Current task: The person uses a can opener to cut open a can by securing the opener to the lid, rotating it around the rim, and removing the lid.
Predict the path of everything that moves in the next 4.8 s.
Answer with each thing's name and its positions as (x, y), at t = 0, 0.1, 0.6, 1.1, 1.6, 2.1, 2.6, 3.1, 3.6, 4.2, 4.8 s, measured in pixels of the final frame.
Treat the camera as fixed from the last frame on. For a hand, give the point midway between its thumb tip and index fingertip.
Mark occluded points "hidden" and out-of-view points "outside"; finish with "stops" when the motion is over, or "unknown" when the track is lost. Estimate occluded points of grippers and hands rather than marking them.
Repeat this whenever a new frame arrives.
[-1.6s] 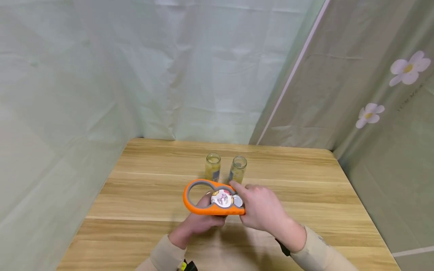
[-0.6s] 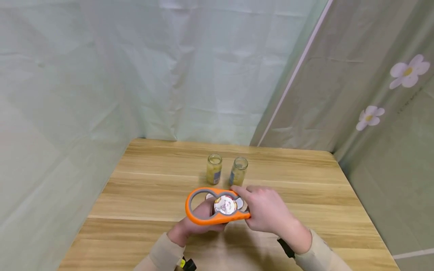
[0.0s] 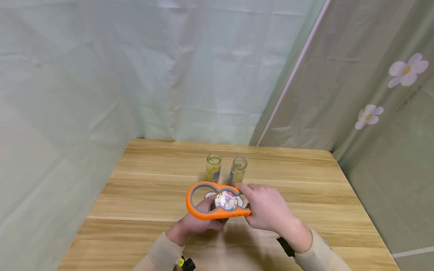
orange and gray jar opener: (222, 201) (223, 199) (225, 198) (229, 195) (231, 195) (233, 196) (232, 198) stops
brown sauce jar with pink label: (220, 212) (219, 211) (215, 204) (208, 192) (195, 181) (189, 169) stops
white patterned jar lid: (227, 200) (227, 199) (229, 198) (233, 195) (234, 195) (237, 197) (236, 198) stops
left hand: (223, 211) (223, 212) (222, 206) (212, 192) (197, 183) (188, 173) (186, 168) (186, 167) (185, 167) (184, 167) (177, 168)
right hand: (236, 199) (237, 200) (242, 203) (244, 201) (245, 201) (248, 202) (247, 203) stops

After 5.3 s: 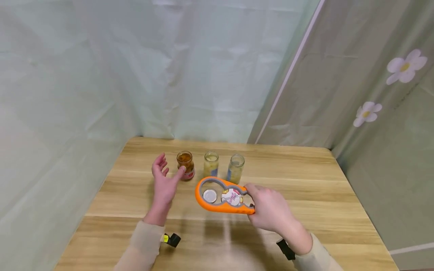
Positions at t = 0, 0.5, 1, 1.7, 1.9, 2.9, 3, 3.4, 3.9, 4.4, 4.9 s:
orange and gray jar opener: (229, 196) (224, 196) (223, 198) (219, 202) (218, 203) (218, 204) (218, 204) (221, 203) (228, 197) (236, 195) (243, 194)
white patterned jar lid: (232, 197) (228, 196) (226, 198) (222, 202) (222, 203) (222, 204) (222, 204) (223, 204) (220, 201) (200, 194) (187, 188)
left hand: (167, 162) (197, 180) (214, 191) (215, 194) (215, 195) (216, 196) (217, 196) (218, 197) (215, 199) (197, 191) (184, 183)
right hand: (241, 203) (236, 199) (233, 197) (228, 200) (227, 201) (225, 200) (227, 199) (231, 198) (237, 196) (244, 196) (250, 197)

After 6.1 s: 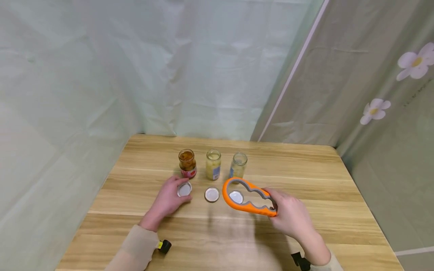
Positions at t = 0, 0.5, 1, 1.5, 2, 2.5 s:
orange and gray jar opener: (252, 198) (252, 199) (252, 199) (273, 195) (301, 196) (330, 195)
left hand: (182, 189) (183, 189) (183, 190) (182, 190) (174, 189) (168, 188)
right hand: (260, 202) (260, 202) (260, 203) (281, 205) (304, 211) (327, 211)

